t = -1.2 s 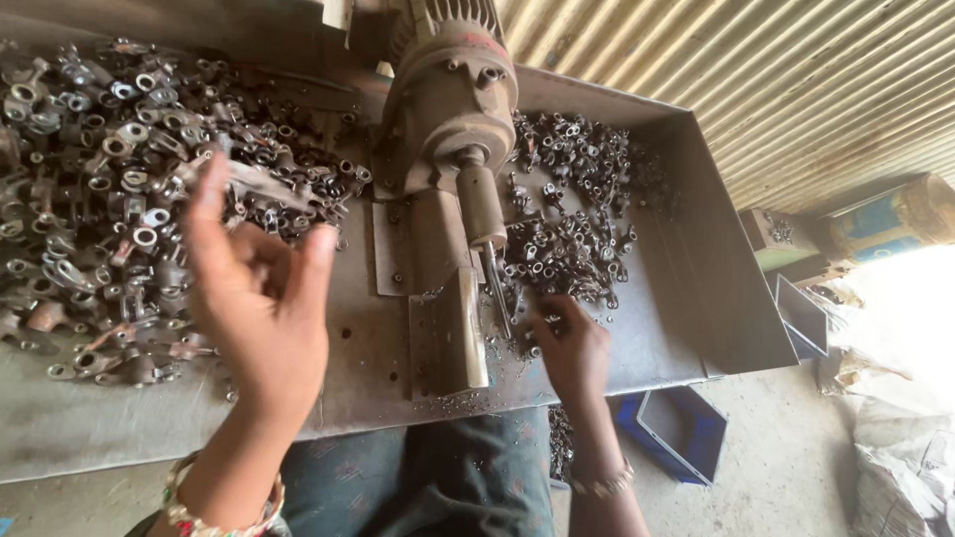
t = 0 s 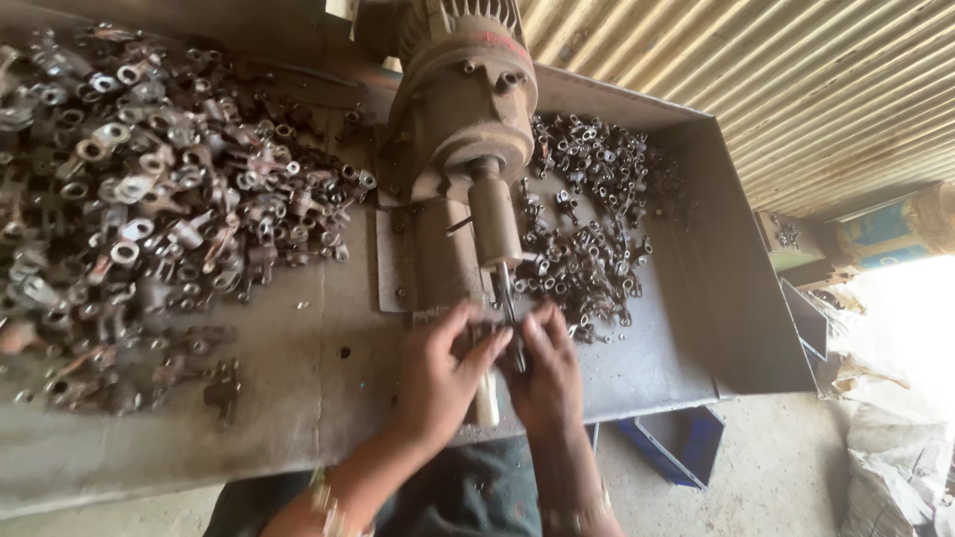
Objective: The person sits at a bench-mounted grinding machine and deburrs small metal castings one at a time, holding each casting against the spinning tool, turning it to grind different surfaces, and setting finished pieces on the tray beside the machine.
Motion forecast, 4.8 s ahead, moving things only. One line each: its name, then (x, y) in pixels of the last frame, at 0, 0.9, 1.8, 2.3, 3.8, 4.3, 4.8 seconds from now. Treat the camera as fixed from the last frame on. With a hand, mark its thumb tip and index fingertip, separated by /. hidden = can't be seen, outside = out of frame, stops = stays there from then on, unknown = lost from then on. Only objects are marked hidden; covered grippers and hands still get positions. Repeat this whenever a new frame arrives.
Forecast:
small red brush: hidden hidden (394, 10) (587, 345) (545, 363) (521, 407) (512, 395)
small metal rocker arm casting: (507, 340) (548, 355) stops
left hand: (506, 346)/(500, 336) (330, 100)/(327, 98) (358, 66)/(359, 66) (537, 497)/(555, 473) (485, 431)/(484, 397) stops
right hand: (532, 326)/(532, 331) (592, 373)/(602, 362) (611, 395)/(614, 380) (585, 376)/(571, 345) (536, 373)/(542, 346) (533, 409)/(533, 385) (518, 407)/(521, 383)

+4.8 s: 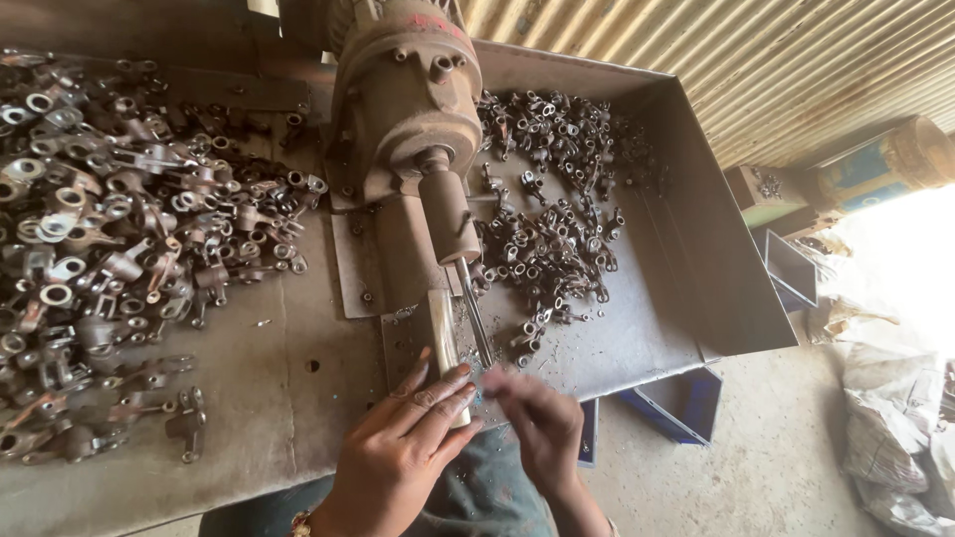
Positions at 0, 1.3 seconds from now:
right hand: (503, 393)/(503, 369) (528, 389)/(529, 381)

